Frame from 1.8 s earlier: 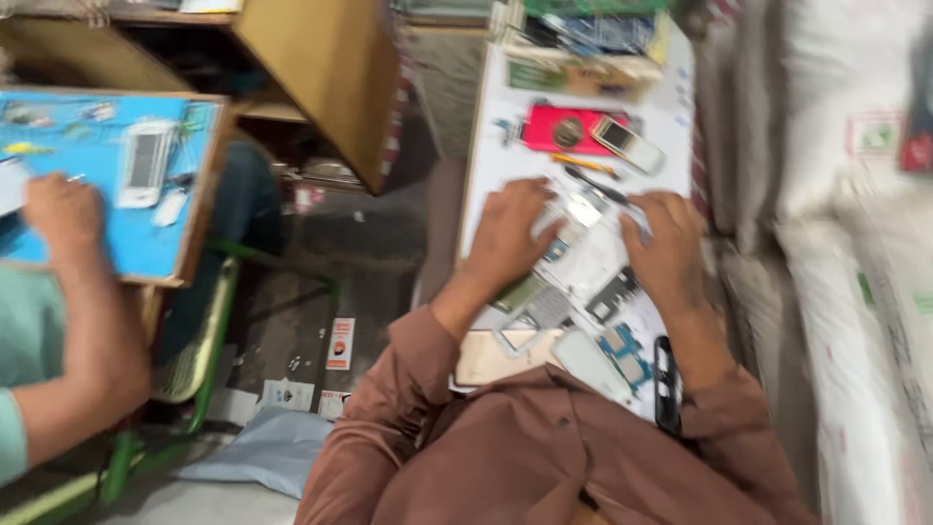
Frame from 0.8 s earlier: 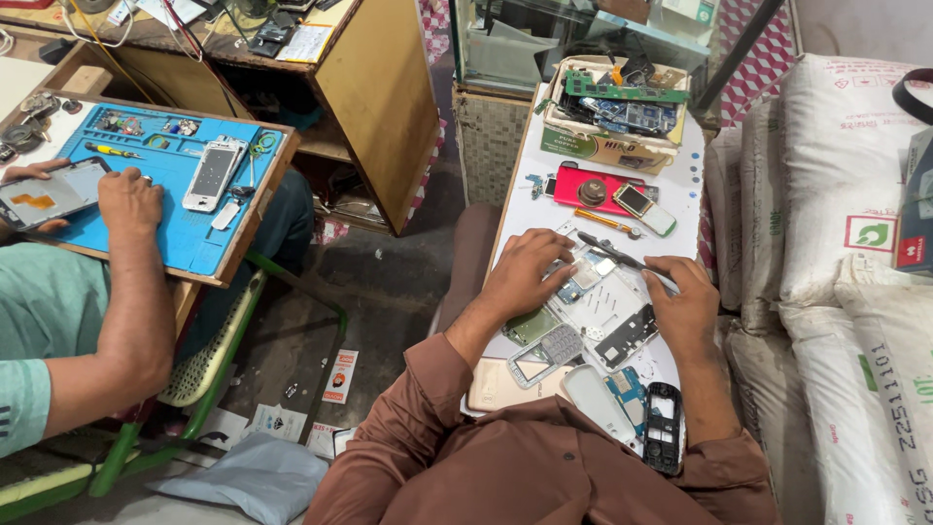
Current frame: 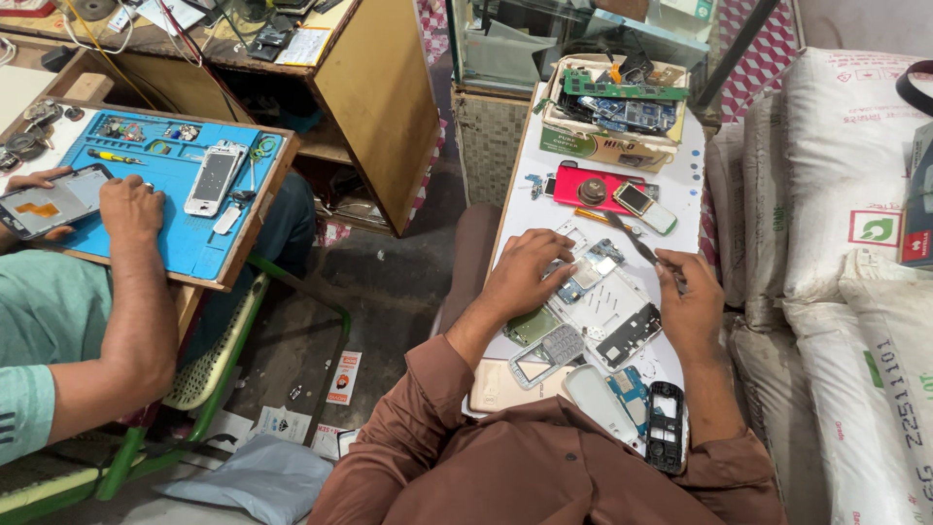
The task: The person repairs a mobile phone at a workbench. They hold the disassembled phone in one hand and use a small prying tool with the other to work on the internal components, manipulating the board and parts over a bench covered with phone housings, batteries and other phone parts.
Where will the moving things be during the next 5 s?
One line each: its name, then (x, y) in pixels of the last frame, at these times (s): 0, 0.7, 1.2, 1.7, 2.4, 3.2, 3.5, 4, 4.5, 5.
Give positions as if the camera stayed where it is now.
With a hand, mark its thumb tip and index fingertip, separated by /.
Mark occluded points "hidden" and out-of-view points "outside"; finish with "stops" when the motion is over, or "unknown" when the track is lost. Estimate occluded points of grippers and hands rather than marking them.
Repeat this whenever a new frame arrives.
blue phone circuit board: (588, 273) (588, 273) (588, 273) (588, 273) (588, 273) (588, 273) (509, 228) (501, 226) (506, 217) (512, 234)
small black cleaning brush: (646, 252) (625, 247) (615, 243) (607, 237) (613, 234) (584, 220) (578, 227) (541, 250) (559, 246) (552, 253)
left hand: (571, 272)/(569, 263) (557, 266)/(553, 257) (547, 259)/(544, 253) (539, 255)/(536, 248) (522, 249)/(515, 215) (503, 241)/(499, 203) (512, 267)/(499, 232) (493, 247)/(487, 235) (495, 243)/(500, 231) (500, 256)/(506, 247)
right hand: (659, 267)/(659, 251) (637, 263)/(641, 242) (628, 256)/(631, 236) (620, 251)/(622, 232) (620, 246)/(621, 230) (592, 237)/(599, 222) (580, 242)/(585, 226) (558, 264)/(545, 250) (572, 259)/(571, 249) (567, 265)/(565, 251)

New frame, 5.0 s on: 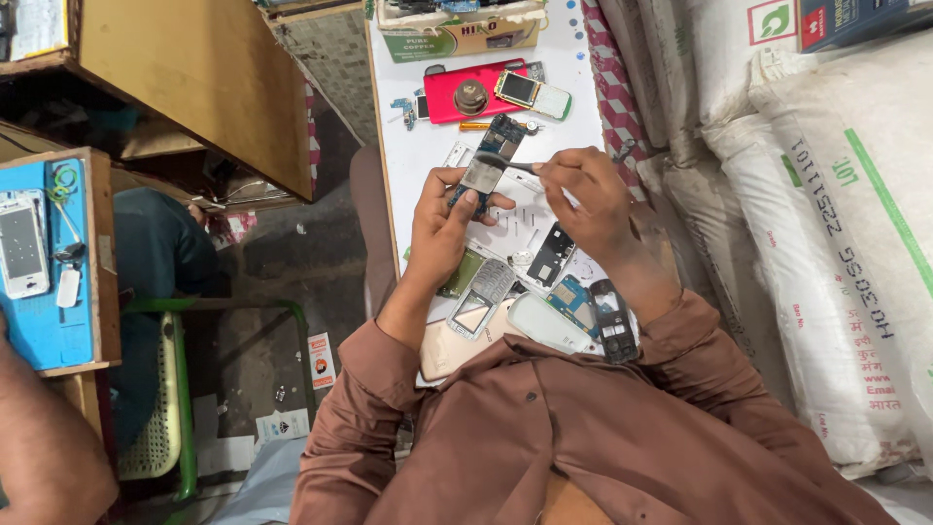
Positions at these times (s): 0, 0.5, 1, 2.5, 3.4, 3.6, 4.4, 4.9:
blue phone circuit board: (484, 168) (497, 171) (504, 162) (517, 165) (518, 174) stops
small black cleaning brush: (531, 168) (557, 158) (572, 149) (553, 186) (534, 202) (550, 186) (542, 205) (551, 193)
left hand: (472, 190)/(475, 177) (484, 191)/(490, 161) (491, 182)/(496, 150) (506, 190)/(509, 155) (507, 199)/(511, 162) (513, 203)/(510, 160) (493, 187)/(511, 167) (495, 188)/(514, 172)
right hand: (550, 175)/(545, 162) (563, 170)/(560, 152) (571, 161)/(569, 140) (555, 192)/(548, 176) (549, 213)/(541, 193) (557, 195)/(553, 175) (549, 216)/(541, 200) (555, 201)/(558, 184)

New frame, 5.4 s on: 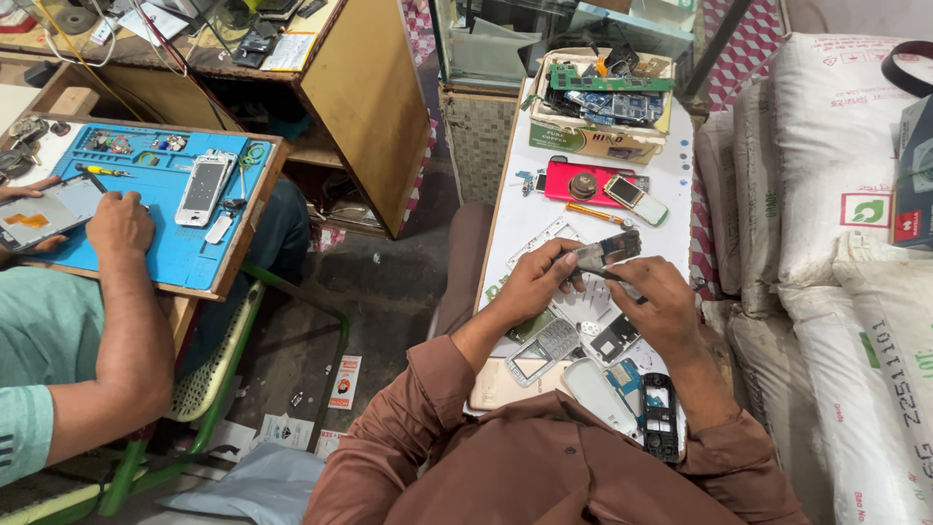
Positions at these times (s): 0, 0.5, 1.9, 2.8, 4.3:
blue phone circuit board: (598, 255) (591, 250) (587, 254) (585, 258) (575, 255)
small black cleaning brush: (612, 277) (613, 267) (655, 253) (641, 255) (621, 262)
right hand: (610, 284)/(612, 267) (618, 277)/(622, 261) (650, 260)/(662, 246) (640, 264)/(650, 248) (625, 276)/(619, 254)

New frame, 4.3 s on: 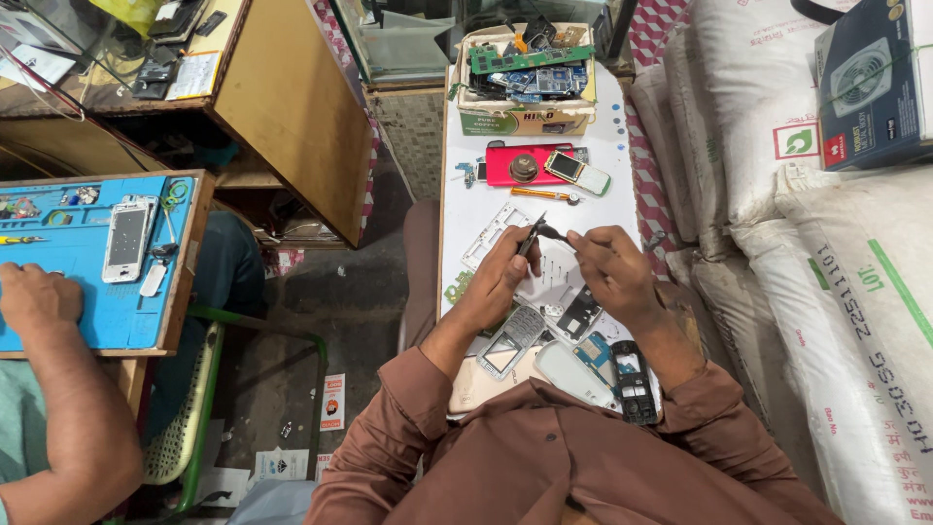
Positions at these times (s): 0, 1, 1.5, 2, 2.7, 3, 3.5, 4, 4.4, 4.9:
blue phone circuit board: (528, 242) (539, 266) (539, 261) stops
small black cleaning brush: (574, 241) (559, 263) (560, 245) (555, 253) (562, 247) (561, 249) (560, 248) (558, 248) (557, 256) (553, 259)
left hand: (524, 258)/(542, 234) (550, 286)/(550, 243) (550, 280)/(538, 242) (550, 281)/(544, 244) (553, 281)/(548, 251) (553, 280)/(547, 255) (554, 282)/(548, 250) (554, 282)/(546, 249) (551, 281)/(560, 242) (554, 279)/(553, 240)
right hand: (581, 253)/(571, 233) (568, 272)/(550, 251) (573, 257)/(557, 229) (569, 271)/(550, 243) (575, 257)/(558, 234) (573, 260)/(556, 240) (575, 259)/(558, 235) (571, 257)/(553, 233) (569, 268)/(549, 248) (564, 269)/(544, 250)

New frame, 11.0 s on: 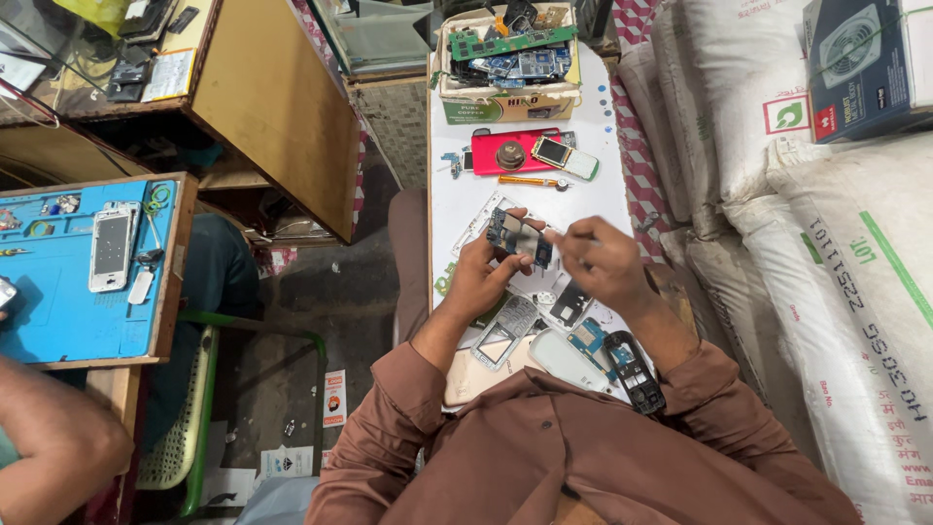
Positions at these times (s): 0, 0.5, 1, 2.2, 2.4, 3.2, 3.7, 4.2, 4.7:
blue phone circuit board: (519, 238) (509, 232) (494, 223) (485, 218) (484, 215) (495, 202) (492, 195) (490, 199) (486, 204)
small black cleaning brush: (550, 238) (553, 232) (548, 242) (552, 227) (556, 220) (552, 219) (546, 212) (544, 218) (542, 229)
left hand: (530, 257)/(524, 214) (521, 251)/(509, 210) (508, 242)/(491, 203) (489, 228)/(482, 191) (485, 227)/(481, 192) (497, 211)/(493, 174) (497, 203)/(490, 165) (495, 206)/(489, 169) (487, 213)/(481, 175)
right hand: (556, 246)/(549, 237) (564, 244)/(552, 223) (557, 254)/(546, 236) (558, 240)/(550, 228) (565, 236)/(557, 217) (562, 226)/(555, 214) (561, 226)/(557, 217) (553, 225)/(548, 212) (548, 237)/(541, 219)

